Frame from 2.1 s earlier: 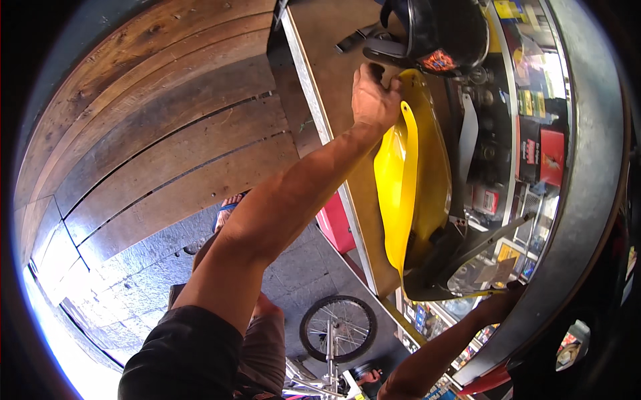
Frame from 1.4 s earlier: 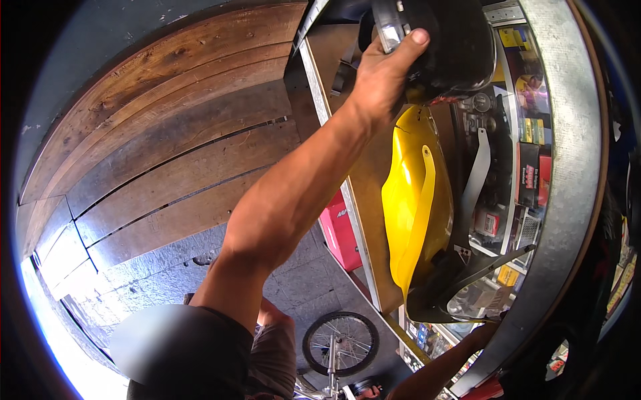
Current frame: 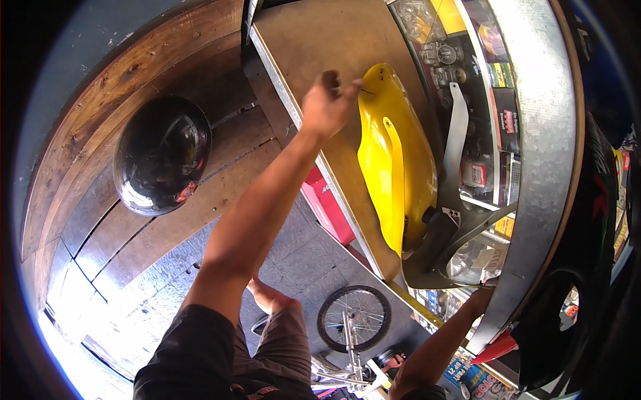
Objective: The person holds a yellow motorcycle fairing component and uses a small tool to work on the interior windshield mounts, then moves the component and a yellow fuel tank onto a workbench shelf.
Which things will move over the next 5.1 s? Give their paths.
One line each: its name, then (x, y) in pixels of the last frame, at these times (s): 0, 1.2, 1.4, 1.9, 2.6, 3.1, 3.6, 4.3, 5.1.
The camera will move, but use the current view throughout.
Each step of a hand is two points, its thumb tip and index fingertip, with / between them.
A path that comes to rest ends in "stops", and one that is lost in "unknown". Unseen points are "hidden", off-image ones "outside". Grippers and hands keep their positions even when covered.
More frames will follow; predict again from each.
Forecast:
yellow fuel tank: (399, 155) (402, 137) (401, 138) (392, 115) (385, 105) (390, 111) (386, 106) (393, 111) (387, 99)
yellow fairing with windshield: (436, 258) (437, 250) (438, 252) (428, 238) (421, 243) (424, 247) (425, 242) (427, 245) (435, 239)
left hand: (357, 86)/(340, 81) (361, 43)/(361, 47) (358, 38)/(356, 43) (334, 10)/(338, 17) outside/(336, 10) (347, 19)/(345, 30) (346, 28)/(340, 22) (373, 36)/(344, 29) (382, 201)/(367, 190)
right hand: (501, 280)/(506, 276) (509, 256)/(506, 257) (512, 258)/(506, 260) (506, 220)/(490, 227) (497, 228)/(482, 240) (483, 244)/(481, 241) (484, 242)/(479, 238) (483, 242)/(481, 240) (441, 251)/(431, 246)

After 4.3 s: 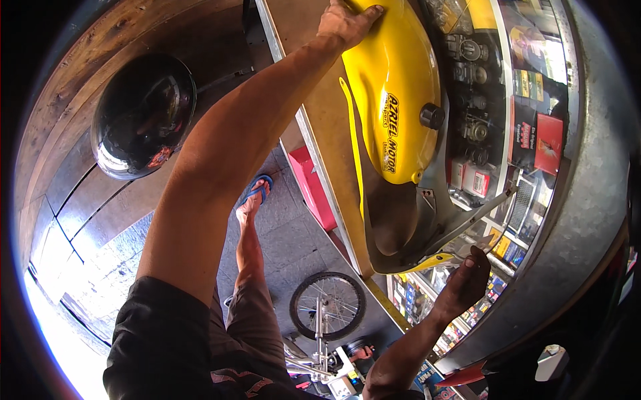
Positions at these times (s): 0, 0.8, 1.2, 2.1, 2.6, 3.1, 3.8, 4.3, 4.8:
yellow fuel tank: (393, 90) (390, 76) stops
yellow fairing with windshield: (411, 245) (421, 238) (424, 239) (426, 214) (426, 217) (417, 217) stops
left hand: (381, 5)/outside (366, 189)/(351, 175) (374, 171)/(361, 165) (375, 138)/(362, 138) (374, 143)/(362, 141) (323, 183)/(321, 189) (156, 190)/(161, 194) (192, 211)/(194, 215) (179, 251)/(177, 255)
right hand: (473, 257)/(471, 252) (425, 250)/(415, 242) (425, 246)/(415, 235) (428, 225)/(417, 213) (485, 240)/(492, 232) (373, 249)/(369, 257) (256, 252)/(257, 237) (245, 283)/(246, 272) (221, 333)/(222, 326)

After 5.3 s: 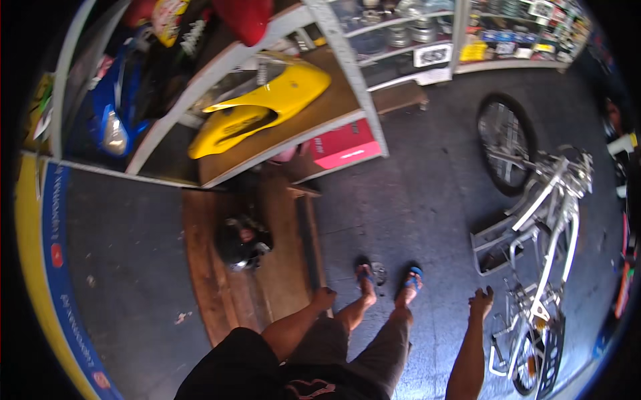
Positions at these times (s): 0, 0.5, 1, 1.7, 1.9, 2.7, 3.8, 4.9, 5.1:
yellow fuel tank: (233, 128) (233, 128) (233, 128) (233, 128) (233, 128) (233, 128) (245, 123) (225, 122) (219, 130)
yellow fairing with windshield: (285, 90) (285, 90) (285, 90) (285, 90) (295, 86) (322, 71) (307, 81) stops
left hand: (346, 289)/(344, 293) (349, 272)/(345, 277) (348, 227)/(345, 224) (277, 129)/(298, 130) (291, 111)/(300, 111) (322, 93)/(325, 92) (255, 99)/(245, 101) (213, 112)/(208, 103) (203, 128)/(206, 117)
right hand: (485, 296)/(492, 290) (427, 287)/(429, 285) (408, 226)/(408, 225) (391, 229)/(392, 229) (384, 242)/(385, 242) (374, 241)/(377, 239) (370, 239)/(373, 239) (364, 237)/(368, 237) (365, 238)/(369, 238)

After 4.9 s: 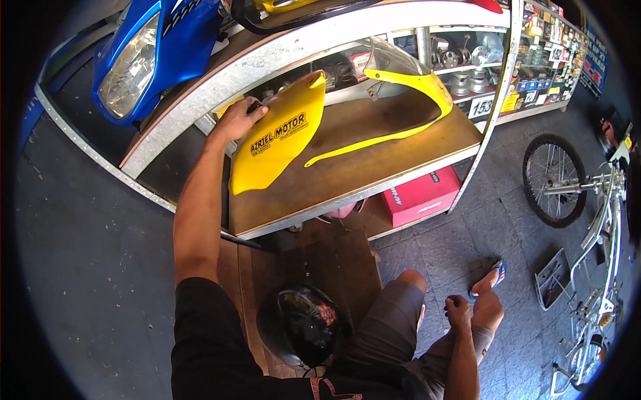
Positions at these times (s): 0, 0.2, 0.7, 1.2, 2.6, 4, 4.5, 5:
yellow fuel tank: (275, 133) (278, 134) (293, 153) (312, 133) (339, 120) (282, 168) (272, 195) (276, 195)
left hand: (266, 109)/(254, 100) (256, 122)/(259, 109) (247, 141)/(266, 130) (258, 119)/(264, 115) (299, 116)/(287, 113) (255, 159)/(239, 160) (259, 185)/(240, 191) (267, 198)/(257, 180)
right hand: (449, 299)/(449, 299) (449, 300)/(449, 300) (445, 299)/(445, 299) (447, 304)/(447, 304) (443, 303)/(444, 303) (443, 303)/(444, 303) (446, 217)/(447, 215) (382, 100)/(386, 101)

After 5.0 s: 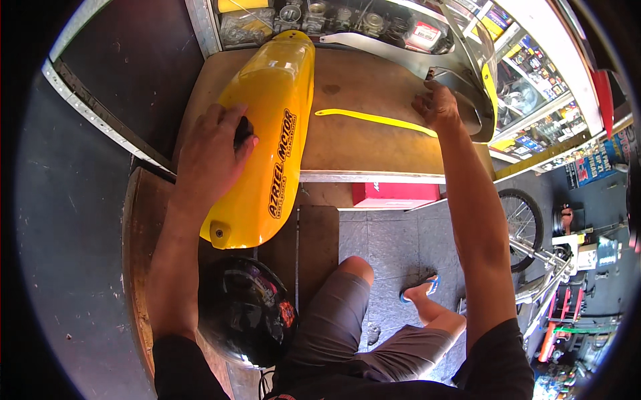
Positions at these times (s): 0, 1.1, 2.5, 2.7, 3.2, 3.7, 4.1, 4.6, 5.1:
yellow fuel tank: (260, 138) (314, 100) (318, 69) (319, 70) (332, 76) (339, 100) (317, 106) (360, 93) (365, 93)
yellow fairing with windshield: (456, 95) (463, 105) (464, 112) (470, 104) (466, 114) (474, 114) (468, 115) (467, 110) (465, 104)
left hand: (248, 139)/(243, 105) (321, 51)/(286, 46) (369, 49)/(344, 39) (384, 59)/(360, 47) (379, 70)/(369, 48) (371, 76)/(354, 51) (374, 89)/(358, 66) (429, 92)/(422, 75) (439, 87)/(431, 73)
right hand: (429, 82)/(426, 85) (439, 84)/(432, 82) (451, 73)/(439, 79) (454, 71)/(443, 74) (450, 73)/(443, 77) (451, 77)/(447, 77) (458, 76)/(453, 77) (456, 66)/(451, 65) (449, 66)/(446, 68)

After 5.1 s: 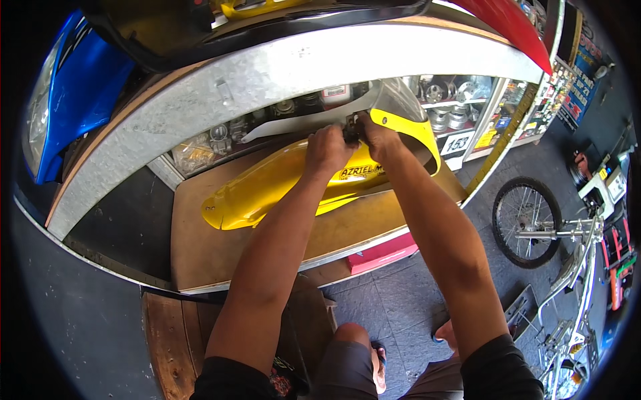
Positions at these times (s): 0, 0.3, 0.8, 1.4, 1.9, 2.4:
yellow fuel tank: (301, 180) (304, 179) (304, 179) (304, 179) (302, 175) (302, 167)
yellow fairing with windshield: (403, 138) (396, 134) (391, 135) (376, 142) (371, 136) (363, 130)
left hand: (360, 142)/(348, 131) (350, 129)/(341, 127) (342, 125)/(334, 125) (282, 152)/(279, 149) (224, 210)/(218, 206) (225, 197)/(229, 193)
right hand: (363, 113)/(362, 116) (404, 176)/(407, 168) (420, 160)/(424, 154) (411, 173)/(424, 165) (408, 173)/(420, 162) (403, 168)/(412, 161)

